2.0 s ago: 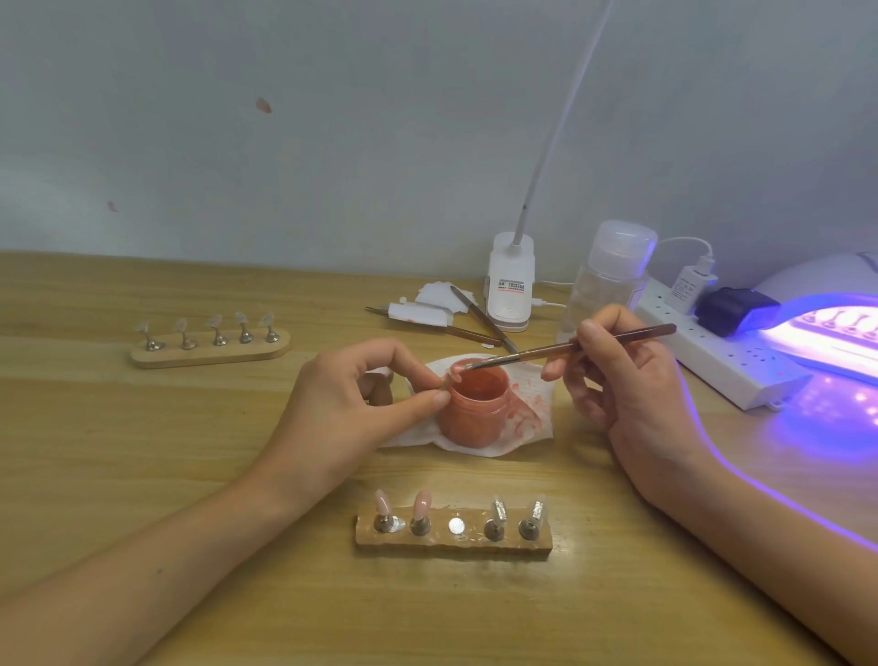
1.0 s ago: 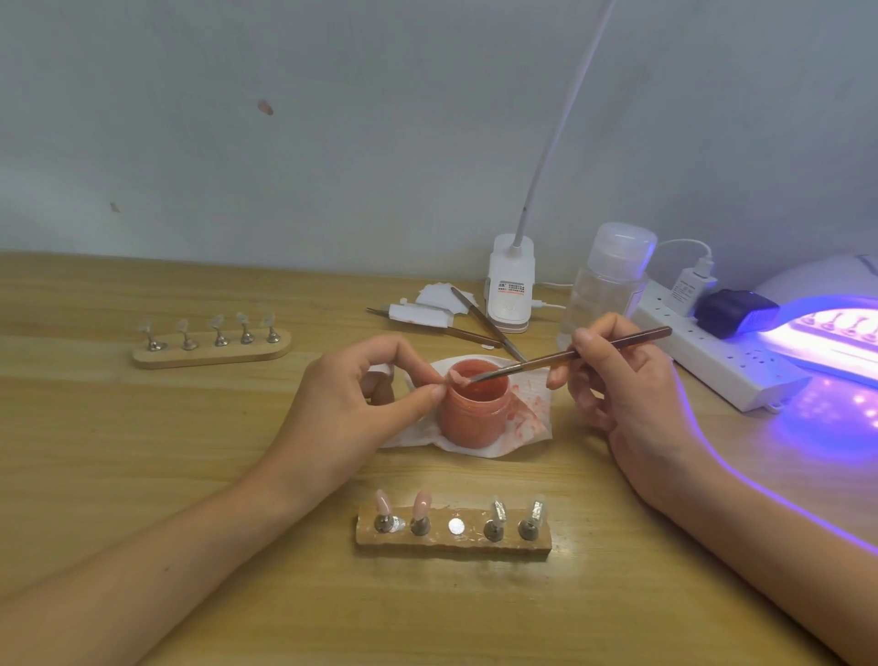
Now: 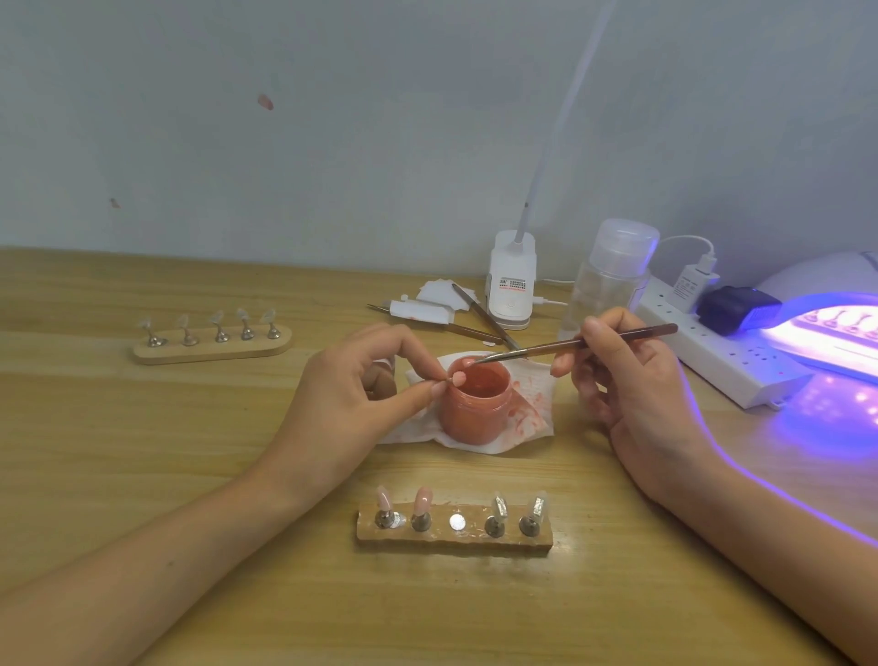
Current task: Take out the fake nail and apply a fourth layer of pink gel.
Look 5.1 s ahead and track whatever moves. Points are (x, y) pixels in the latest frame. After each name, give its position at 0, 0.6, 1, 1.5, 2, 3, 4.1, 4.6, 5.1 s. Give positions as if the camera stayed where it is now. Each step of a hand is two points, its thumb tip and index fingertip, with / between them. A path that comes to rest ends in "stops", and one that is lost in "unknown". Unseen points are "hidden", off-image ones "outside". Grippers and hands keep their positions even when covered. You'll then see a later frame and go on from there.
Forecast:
brown-handled nail brush: (573, 345) (571, 345) (566, 349) (574, 345) (573, 351) (605, 350) (560, 353) (571, 350) (593, 350)
right hand: (587, 313)/(591, 341) (581, 310)/(586, 340) (575, 312)/(585, 343) (583, 308)/(595, 340) (586, 314)/(594, 343) (616, 317)/(630, 348) (579, 322)/(584, 352) (583, 311)/(598, 347) (606, 312)/(618, 345)

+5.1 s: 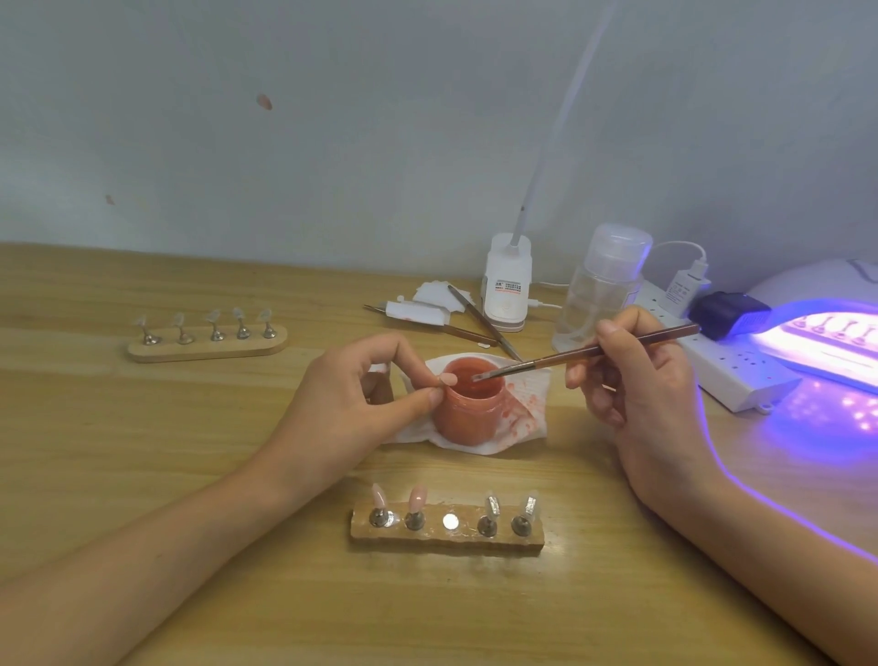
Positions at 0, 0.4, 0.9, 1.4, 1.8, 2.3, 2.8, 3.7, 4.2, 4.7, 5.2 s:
brown-handled nail brush: (586, 353) (615, 338) (639, 356) (621, 357) (620, 355) (616, 354) (619, 352) (618, 347) (552, 325) (562, 327) (590, 316)
fake nail on metal stand: (447, 379) (447, 380) (447, 380) (436, 406) (433, 454) (449, 512) (431, 513) stops
fake nail on metal stand: (490, 516) (490, 516) (490, 516) (490, 516) (490, 516) (490, 516) (490, 516) (479, 525) (432, 341) (434, 362) (444, 368)
left hand: (441, 397)/(429, 396) (445, 397)/(434, 394) (449, 396)/(431, 394) (462, 424)/(446, 416) (451, 462)/(437, 458) (472, 532)/(449, 525) (458, 559)/(462, 500) (476, 535)/(475, 522) (446, 363)/(436, 351) (441, 379)/(426, 367) (437, 380)/(428, 377)
right hand: (599, 315)/(610, 348) (624, 316)/(634, 337) (640, 342)/(656, 347) (628, 340)/(641, 348) (624, 339)/(640, 348) (622, 333)/(637, 345) (628, 332)/(642, 342) (630, 330)/(643, 341) (530, 301)/(556, 321) (570, 286)/(581, 318) (608, 274)/(611, 310)

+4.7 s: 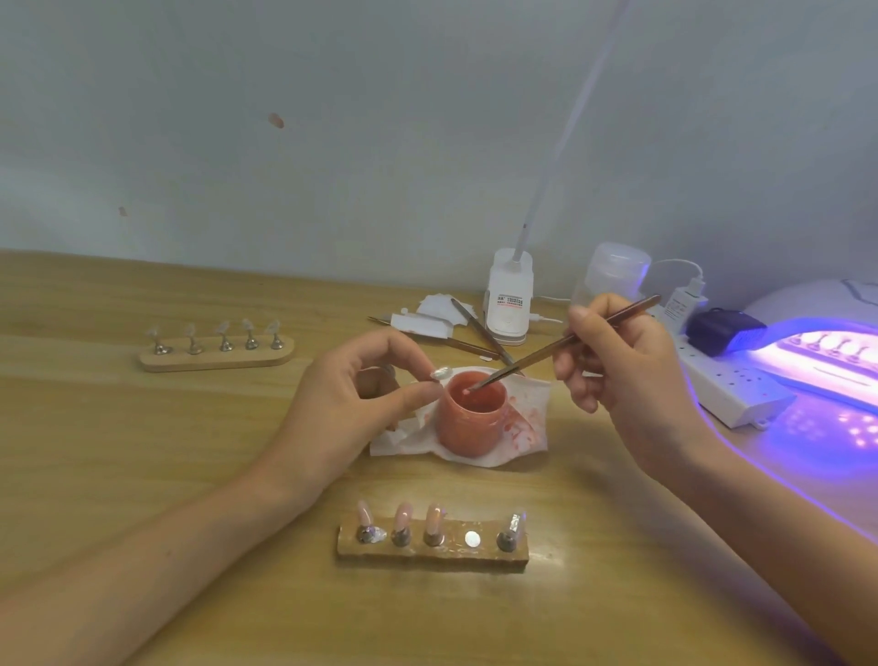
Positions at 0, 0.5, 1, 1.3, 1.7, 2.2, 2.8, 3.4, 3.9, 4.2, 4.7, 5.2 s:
brown-handled nail brush: (562, 343) (590, 334) (553, 366) (556, 365) (565, 364) (560, 367) (563, 367) (550, 362) (581, 357) (574, 356) (562, 366) (558, 364)
fake nail on metal stand: (439, 376) (448, 382) (452, 388) stops
right hand: (571, 304)/(581, 335) (607, 293)/(610, 329) (572, 336)/(579, 365) (573, 333)/(580, 364) (579, 331)/(586, 361) (574, 333)/(581, 361) (573, 332)/(583, 361) (532, 337)/(549, 363) (597, 327)/(603, 354) (596, 324)/(589, 349) (581, 332)/(587, 361) (574, 328)/(579, 361)

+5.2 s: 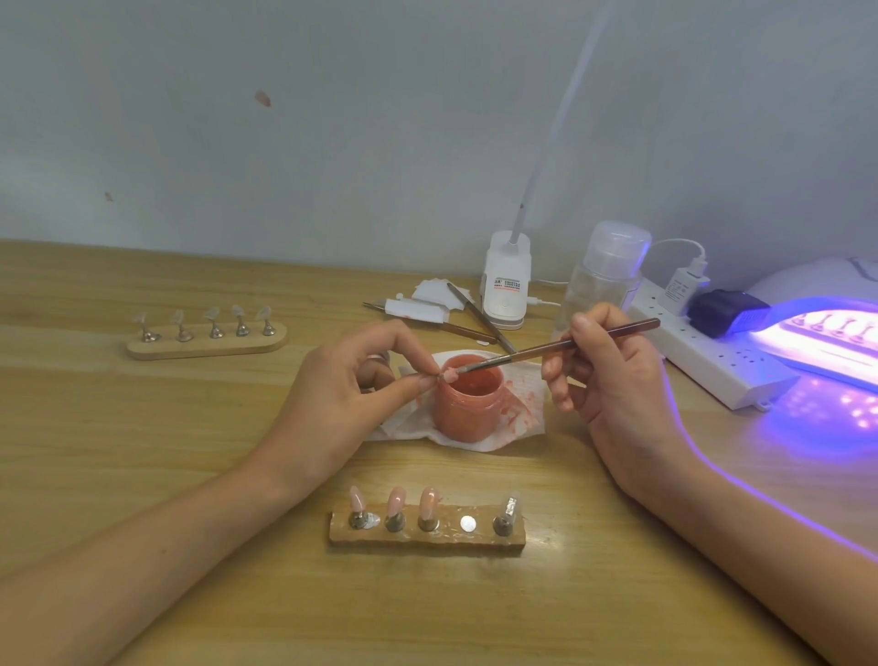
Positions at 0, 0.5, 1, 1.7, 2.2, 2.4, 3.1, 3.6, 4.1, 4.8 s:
brown-handled nail brush: (556, 346) (559, 344) (556, 346) (564, 342) (558, 347) (557, 346) (560, 349) (578, 343) (626, 347) (548, 350)
right hand: (572, 309)/(577, 343) (578, 310)/(580, 342) (577, 315)/(577, 342) (583, 310)/(586, 340) (574, 310)/(578, 341) (575, 308)/(577, 342) (575, 312)/(578, 343) (596, 306)/(601, 338) (627, 326)/(633, 335) (575, 314)/(559, 341)

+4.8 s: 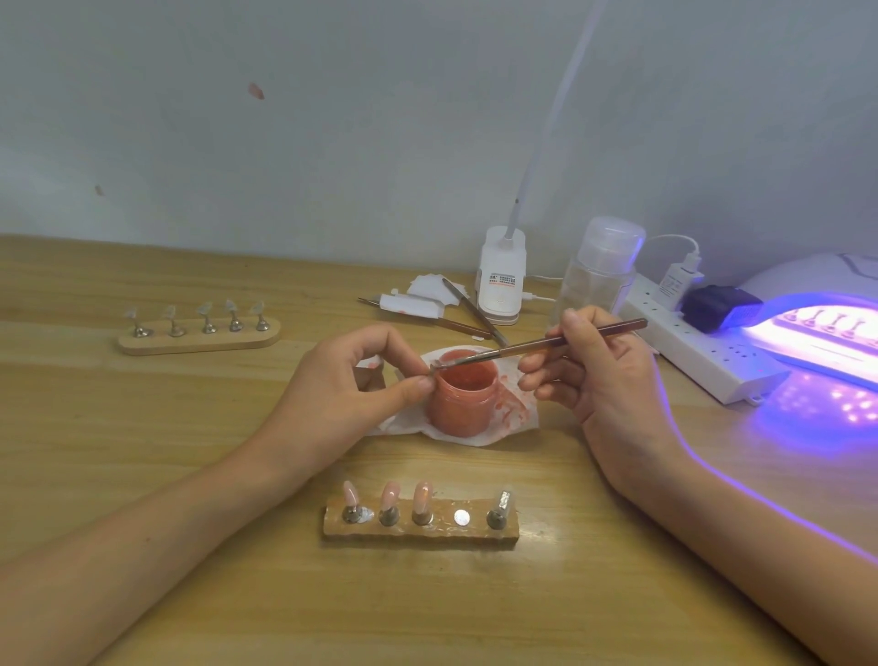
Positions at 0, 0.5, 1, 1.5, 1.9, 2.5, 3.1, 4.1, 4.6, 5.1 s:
brown-handled nail brush: (542, 345) (559, 344) (551, 342) (565, 342) (558, 337) (559, 340) (558, 346) (622, 345) (614, 344) (609, 343)
fake nail on metal stand: (436, 367) (438, 368) (437, 368) (440, 368) (440, 369) (441, 369) (439, 368) (439, 369) (412, 345) (486, 495)
left hand: (433, 384)/(419, 382) (433, 379)/(419, 381) (440, 376)/(422, 378) (435, 377)/(424, 376) (429, 377)/(421, 376) (433, 377)/(424, 375) (436, 379)/(424, 375) (435, 378)/(420, 380) (422, 357)/(417, 347) (501, 519)/(491, 505)
right hand: (569, 309)/(554, 336) (580, 303)/(572, 334) (574, 306)/(557, 332) (583, 306)/(573, 333) (581, 303)/(570, 330) (579, 306)/(568, 333) (575, 310)/(564, 336) (627, 316)/(627, 325) (632, 320)/(630, 328) (626, 318)/(621, 326)

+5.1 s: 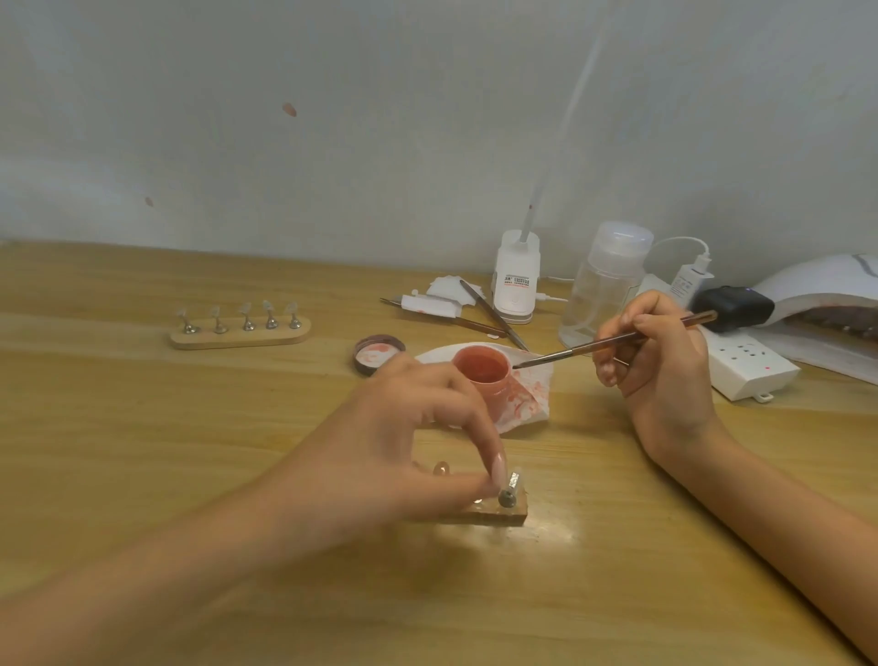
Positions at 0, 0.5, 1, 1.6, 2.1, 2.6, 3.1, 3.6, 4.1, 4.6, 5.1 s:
brown-handled nail brush: (615, 341) (611, 341) (615, 338) (614, 338) (563, 317) (552, 325) (570, 330) (557, 335) stops
fake nail on metal stand: (497, 475) (476, 479) hidden hidden (474, 484) stops
fake nail on metal stand: (510, 490) (510, 490) (510, 489) (529, 500) (444, 322) (439, 335) (455, 356) stops
left hand: (509, 493)/(500, 480) (495, 493)/(483, 482) (530, 494)/(519, 466) (539, 497)/(528, 494) (451, 335)/(445, 336) (439, 349)/(444, 339) (446, 367)/(442, 357) (446, 371)/(441, 366) stops
right hand: (631, 318)/(626, 325) (623, 315)/(620, 324) (627, 314)/(626, 322) (626, 311)/(625, 321) (561, 282)/(559, 306) (546, 291)/(548, 317) (590, 298)/(585, 322) (575, 301)/(570, 327) stops

